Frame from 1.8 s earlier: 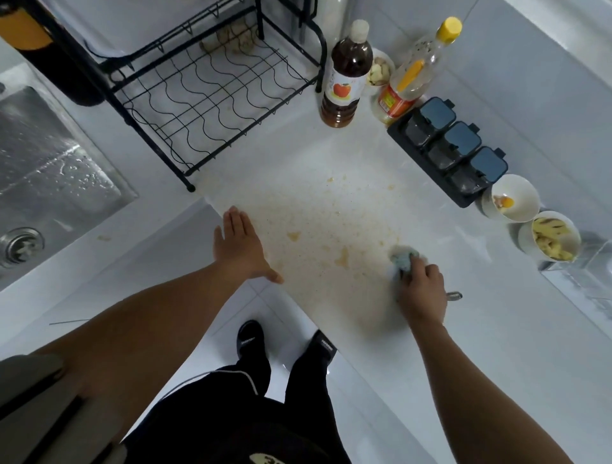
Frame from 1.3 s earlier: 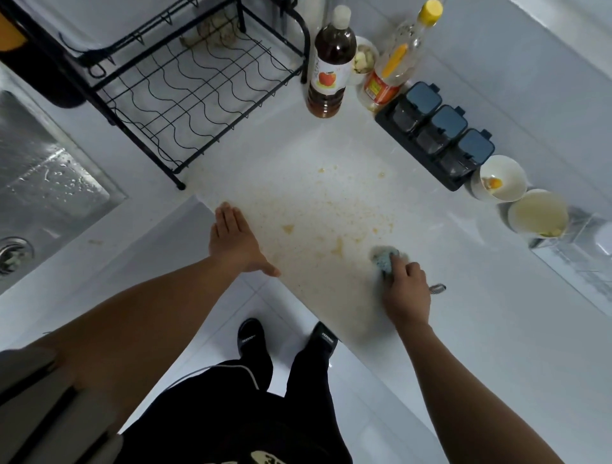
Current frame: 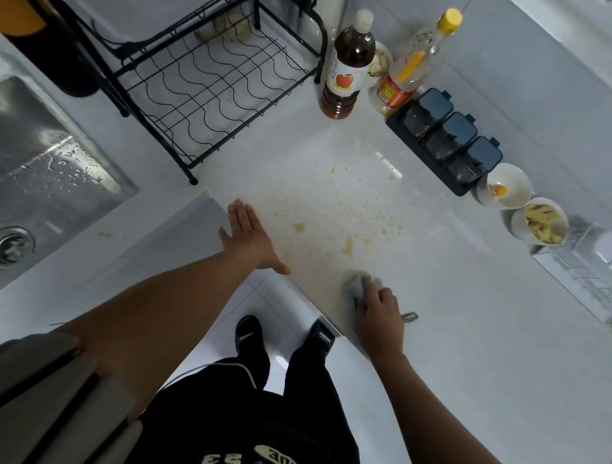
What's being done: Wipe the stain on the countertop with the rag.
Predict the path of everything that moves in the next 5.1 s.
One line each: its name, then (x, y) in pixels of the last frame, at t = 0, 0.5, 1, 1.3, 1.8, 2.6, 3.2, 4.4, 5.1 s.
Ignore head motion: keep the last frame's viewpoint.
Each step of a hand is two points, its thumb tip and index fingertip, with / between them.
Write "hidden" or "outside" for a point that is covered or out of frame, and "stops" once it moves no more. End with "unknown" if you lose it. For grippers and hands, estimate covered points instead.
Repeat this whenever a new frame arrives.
blue-grey rag with hanging loop: (359, 287) (394, 248) (440, 208) (417, 218) (437, 194) (394, 226) (381, 234) (372, 248) (345, 265)
left hand: (291, 273)/(241, 206) (293, 272)/(242, 205) (295, 272)/(242, 207) (295, 271)/(243, 205) (293, 272)/(242, 206) (293, 273)/(242, 206) (292, 274)/(242, 206) (291, 274)/(242, 205) (259, 249)/(239, 194)
right hand: (361, 306)/(365, 284) (400, 261)/(401, 240) (443, 224)/(448, 215) (423, 228)/(426, 212) (444, 207)/(448, 199) (404, 236)/(403, 219) (389, 246)/(390, 226) (375, 265)/(381, 247) (351, 279)/(354, 259)

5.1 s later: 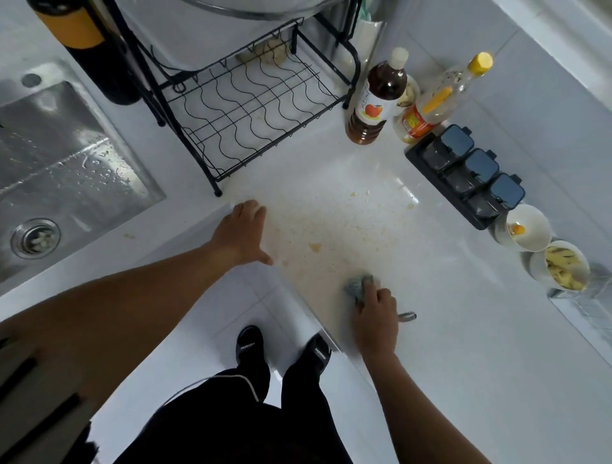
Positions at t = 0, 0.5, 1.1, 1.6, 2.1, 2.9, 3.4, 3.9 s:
blue-grey rag with hanging loop: (358, 289) (317, 316) (443, 235) (421, 224) (395, 238) (400, 242) (351, 265) (345, 269)
left hand: (274, 265)/(261, 209) (266, 242)/(259, 182) (259, 245)/(264, 183) (259, 244)/(267, 178) stops
right hand: (363, 304)/(367, 284) (326, 336)/(324, 312) (448, 246)/(454, 234) (427, 236)/(431, 222) (405, 251)/(403, 233) (403, 257)/(408, 240) (364, 280)/(361, 256) (349, 287)/(352, 264)

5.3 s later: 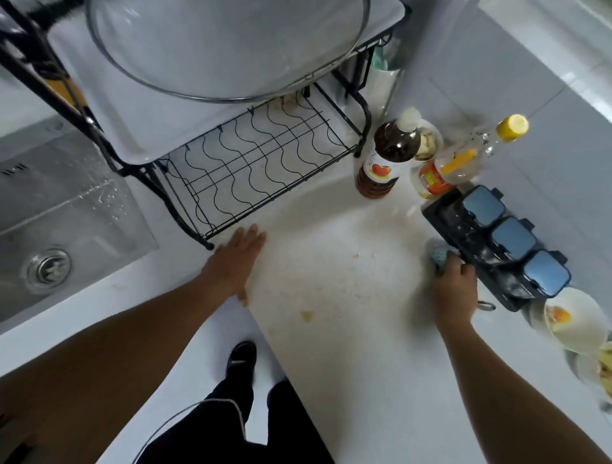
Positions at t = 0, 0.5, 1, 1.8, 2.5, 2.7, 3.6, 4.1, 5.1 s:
blue-grey rag with hanging loop: (441, 257) (396, 278) (391, 286) (385, 305) (346, 325) (281, 365) (441, 260) (376, 277) (363, 292)
right hand: (441, 271)/(453, 261) (406, 297)/(407, 275) (399, 302)/(400, 282) (383, 327)/(394, 306) (345, 346)/(356, 320) (297, 379)/(288, 352) (435, 280)/(448, 268) (385, 296)/(386, 273) (363, 311)/(374, 289)

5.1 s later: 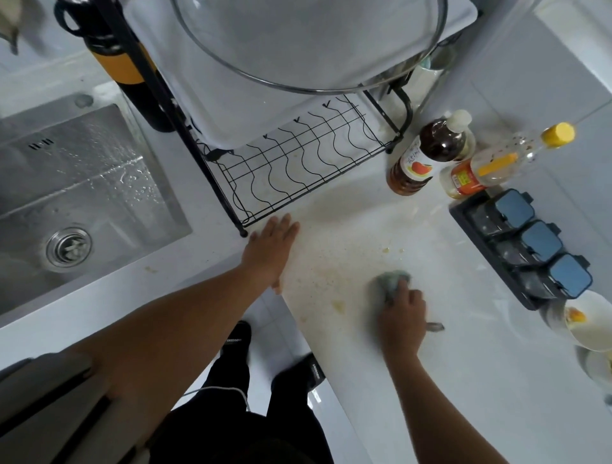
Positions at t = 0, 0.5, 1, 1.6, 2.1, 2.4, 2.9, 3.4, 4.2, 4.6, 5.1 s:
blue-grey rag with hanging loop: (392, 286) (330, 304) (356, 298) (298, 313) (461, 246) (410, 248) (436, 228) (388, 247) (396, 249) (378, 261) (332, 273)
left hand: (275, 289)/(292, 218) (276, 283)/(294, 219) (278, 289)/(293, 220) (271, 267)/(302, 217) (272, 268)/(297, 211) (273, 268)/(299, 210) (268, 267)/(298, 212) (271, 268)/(299, 214) (233, 266)/(211, 209) stops
right hand: (392, 304)/(403, 283) (338, 325)/(343, 297) (355, 318)/(367, 297) (306, 341)/(305, 311) (458, 259)/(471, 254) (422, 267)/(423, 243) (440, 248)/(448, 228) (398, 265)/(399, 243) (400, 265)/(404, 249) (379, 277)/(385, 259) (340, 293)/(343, 268)

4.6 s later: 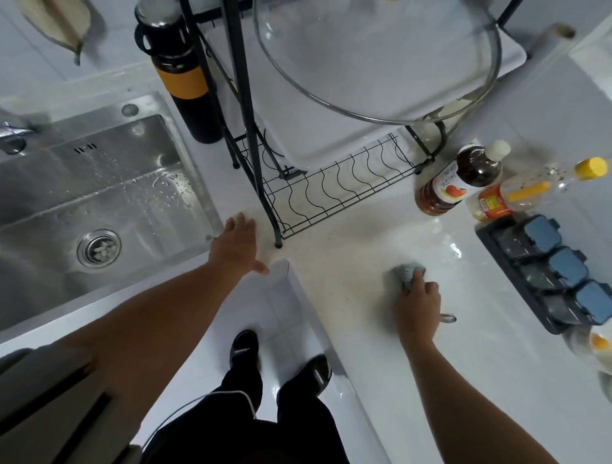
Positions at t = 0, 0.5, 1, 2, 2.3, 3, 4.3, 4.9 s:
blue-grey rag with hanging loop: (407, 276) (362, 286) (368, 290) (465, 225) (408, 236) (394, 245) (414, 213) (337, 229)
right hand: (409, 292)/(414, 275) (370, 306)/(374, 282) (365, 311)/(376, 291) (464, 247)/(474, 234) (415, 251)/(418, 231) (400, 260)/(402, 243) (421, 228)/(425, 215) (343, 244)/(344, 222)

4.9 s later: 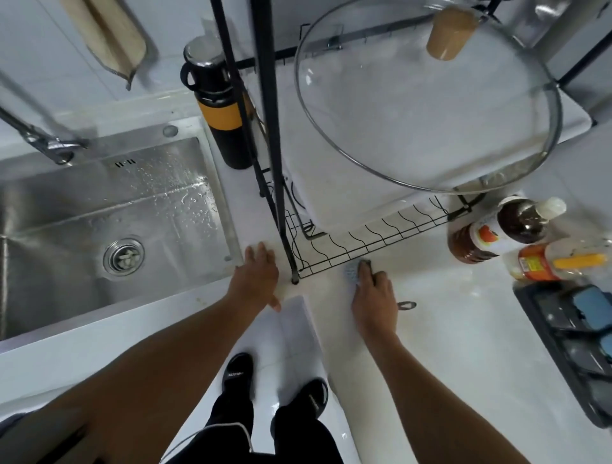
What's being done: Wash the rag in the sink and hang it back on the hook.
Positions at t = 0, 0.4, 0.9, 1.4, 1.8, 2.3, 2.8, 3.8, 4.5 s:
blue-grey rag with hanging loop: (357, 272) (278, 306) (167, 309) (23, 250) outside outside outside outside hidden
chrome faucet handle: (75, 145) (75, 145) (75, 145) (75, 145) (75, 145) (52, 136) (27, 128) stops
left hand: (276, 310)/(266, 247) (203, 279)/(205, 274) (83, 298)/(93, 302) outside outside outside outside outside outside
right hand: (361, 289)/(365, 265) (289, 320)/(281, 294) (172, 323)/(174, 301) (2, 237)/(15, 237) outside (36, 154)/(51, 147) outside outside outside/(5, 194)

